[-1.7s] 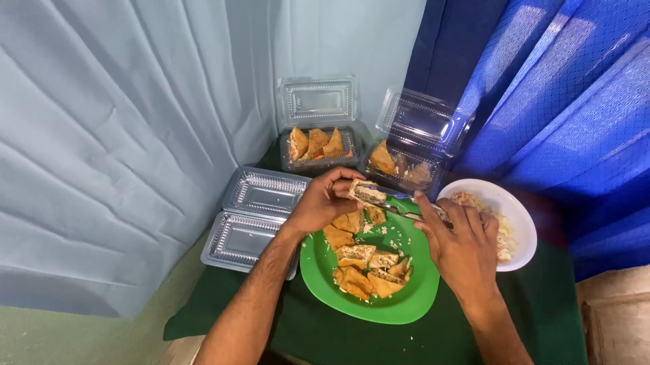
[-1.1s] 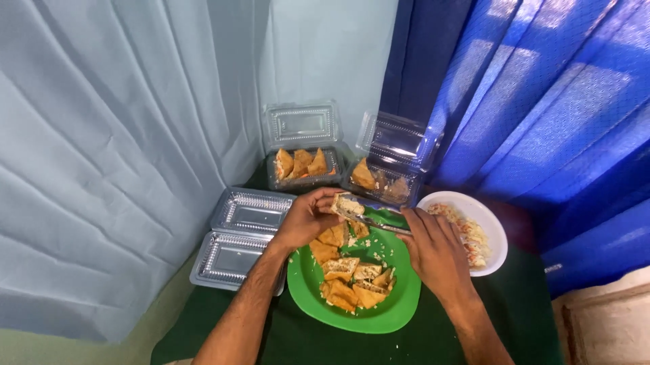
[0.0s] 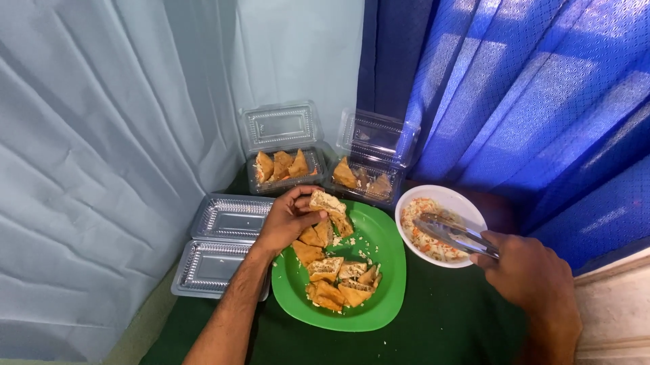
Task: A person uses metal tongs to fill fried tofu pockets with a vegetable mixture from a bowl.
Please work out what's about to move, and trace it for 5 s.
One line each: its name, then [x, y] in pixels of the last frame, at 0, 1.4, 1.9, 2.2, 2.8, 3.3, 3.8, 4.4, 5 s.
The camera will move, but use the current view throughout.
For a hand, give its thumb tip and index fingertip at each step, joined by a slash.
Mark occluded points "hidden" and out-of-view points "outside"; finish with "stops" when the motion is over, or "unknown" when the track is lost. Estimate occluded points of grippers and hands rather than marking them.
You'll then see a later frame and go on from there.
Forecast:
metal tongs: [459, 235] [370, 216] [365, 213] [373, 211] [448, 209] [455, 230] [440, 208] [370, 217] [368, 214]
right hand: [478, 258]/[476, 238] [388, 238]/[389, 214] [391, 237]/[390, 211] [394, 234]/[394, 209] [463, 234]/[471, 207] [471, 248]/[474, 235] [453, 232]/[457, 208] [391, 237]/[390, 213] [392, 237]/[390, 212]

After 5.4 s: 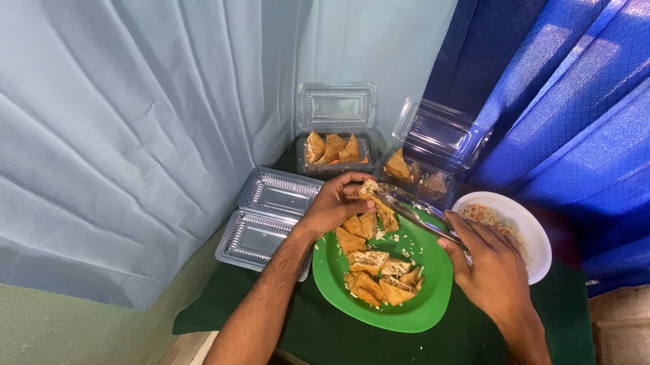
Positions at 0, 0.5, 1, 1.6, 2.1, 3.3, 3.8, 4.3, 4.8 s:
metal tongs: [420, 213] [421, 213] [518, 225] [518, 246] [465, 226] [442, 220] [519, 240] [520, 248] [516, 235]
fried tofu pocket: [373, 193] [373, 194] [379, 194] [381, 196] [383, 198] stops
right hand: [444, 245]/[447, 215] [445, 242]/[447, 215] [535, 256]/[548, 233] [536, 269]/[539, 250] [482, 253]/[484, 224] [461, 247]/[464, 218] [539, 269]/[550, 244] [541, 271]/[539, 258] [532, 257]/[537, 241]

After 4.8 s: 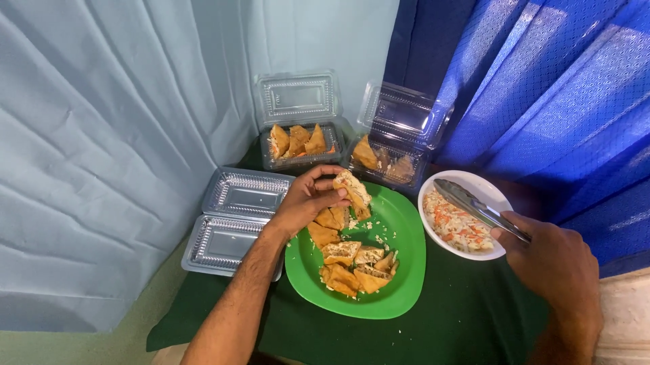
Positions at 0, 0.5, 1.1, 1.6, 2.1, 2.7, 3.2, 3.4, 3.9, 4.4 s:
metal tongs: [482, 211] [482, 207] [402, 209] [405, 208] [406, 201] [401, 204] [397, 205] [392, 205] [389, 199] [388, 191]
fried tofu pocket: [352, 190] [353, 189] [351, 189] [352, 190] [352, 187] [351, 188] [350, 190] [348, 187] [348, 183] [344, 175]
left hand: [345, 195]/[347, 172] [346, 195]/[348, 173] [346, 197]/[351, 174] [346, 195]/[352, 172] [343, 191]/[349, 169] [344, 193]/[350, 168] [345, 195]/[352, 171] [342, 192]/[350, 167] [339, 189]/[347, 166] [328, 182]/[333, 157]
right hand: [498, 232]/[503, 215] [499, 229]/[501, 212] [419, 232]/[420, 208] [423, 232]/[426, 204] [422, 230]/[426, 199] [425, 230]/[428, 203] [423, 230]/[422, 206] [418, 229]/[417, 204] [414, 223]/[412, 200] [402, 203]/[406, 181]

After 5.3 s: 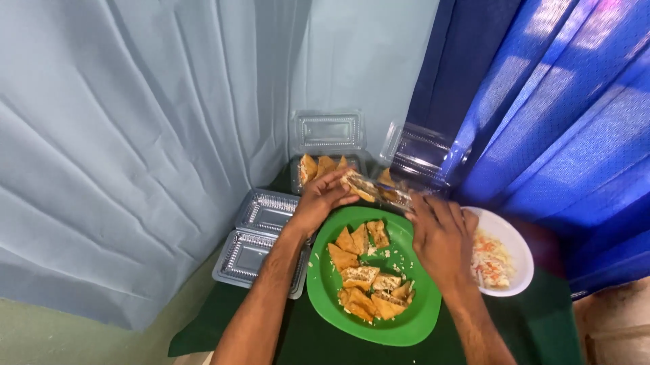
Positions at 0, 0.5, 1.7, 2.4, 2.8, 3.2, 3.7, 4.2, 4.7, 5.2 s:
metal tongs: [398, 199] [405, 207] [411, 212] [411, 210] [418, 210] [422, 210] [412, 211] stops
fried tofu pocket: [359, 186] [361, 192] [365, 193] [367, 196] [368, 194] [364, 191] [368, 196] [368, 194] [359, 195] [363, 196]
left hand: [349, 187]/[350, 168] [353, 195]/[360, 174] [353, 193]/[359, 175] [357, 195]/[364, 175] [356, 193]/[363, 175] [354, 192]/[359, 171] [357, 195]/[363, 174] [358, 196]/[361, 175] [362, 206]/[355, 182] [363, 208]/[360, 182]
right hand: [410, 213]/[413, 196] [434, 229]/[424, 202] [426, 226]/[425, 210] [428, 226]/[428, 212] [432, 225]/[431, 209] [434, 224]/[434, 208] [431, 226]/[429, 209] [432, 226]/[433, 208] [436, 224]/[436, 207] [438, 225]/[432, 210]

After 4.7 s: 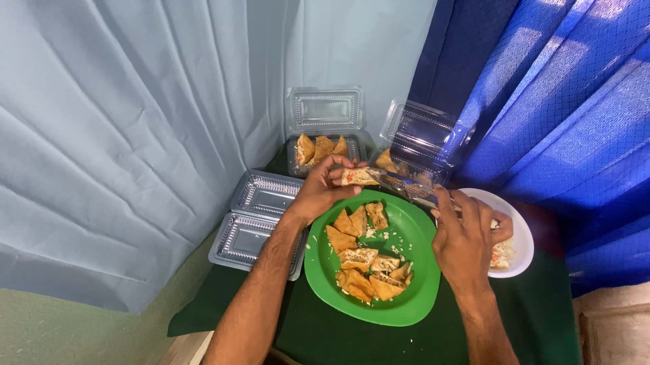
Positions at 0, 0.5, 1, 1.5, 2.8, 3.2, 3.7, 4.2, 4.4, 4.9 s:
metal tongs: [418, 192] [417, 195] [418, 193] [416, 188] [414, 198] [413, 197] [437, 189] [483, 196] [509, 221] [459, 189]
left hand: [361, 189]/[354, 165] [362, 191]/[359, 164] [359, 190]/[359, 161] [357, 184]/[356, 159] [359, 193]/[364, 171] [358, 193]/[362, 171] [355, 176]/[354, 159] [360, 185]/[358, 162] [360, 186]/[358, 164] [360, 176]/[352, 157]
right hand: [437, 208]/[438, 190] [439, 208]/[434, 193] [433, 208]/[435, 189] [431, 209]/[438, 187] [444, 211]/[429, 194] [441, 210]/[430, 195] [446, 206]/[458, 182] [509, 221]/[509, 195] [548, 241]/[536, 218] [485, 210]/[475, 185]

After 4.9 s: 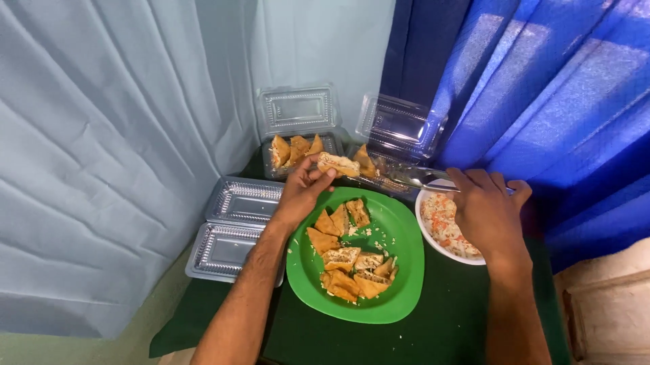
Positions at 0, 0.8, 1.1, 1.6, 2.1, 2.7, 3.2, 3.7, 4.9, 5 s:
metal tongs: [435, 179] [424, 173] [418, 174] [438, 174] [428, 172] [454, 172] [486, 217] [482, 216] [413, 201] [414, 198]
fried tofu pocket: [338, 165] [343, 169] [346, 170] [347, 170] [347, 171] [344, 169] [348, 175] [360, 188] stops
clear plastic clamshell container: [393, 150] [380, 154] [387, 154] stops
left hand: [334, 174]/[326, 155] [333, 170]/[331, 156] [333, 172]/[331, 158] [336, 175]/[334, 159] [338, 175]/[337, 161] [337, 173]/[334, 158] [341, 187]/[343, 162] [352, 197]/[353, 176] stops
right hand: [461, 198]/[449, 175] [447, 192]/[442, 169] [444, 194]/[443, 173] [448, 192]/[452, 172] [442, 195]/[446, 174] [473, 194]/[475, 170] [518, 233]/[509, 213] [514, 230]/[503, 214] [445, 222]/[437, 195] [448, 221]/[442, 195]

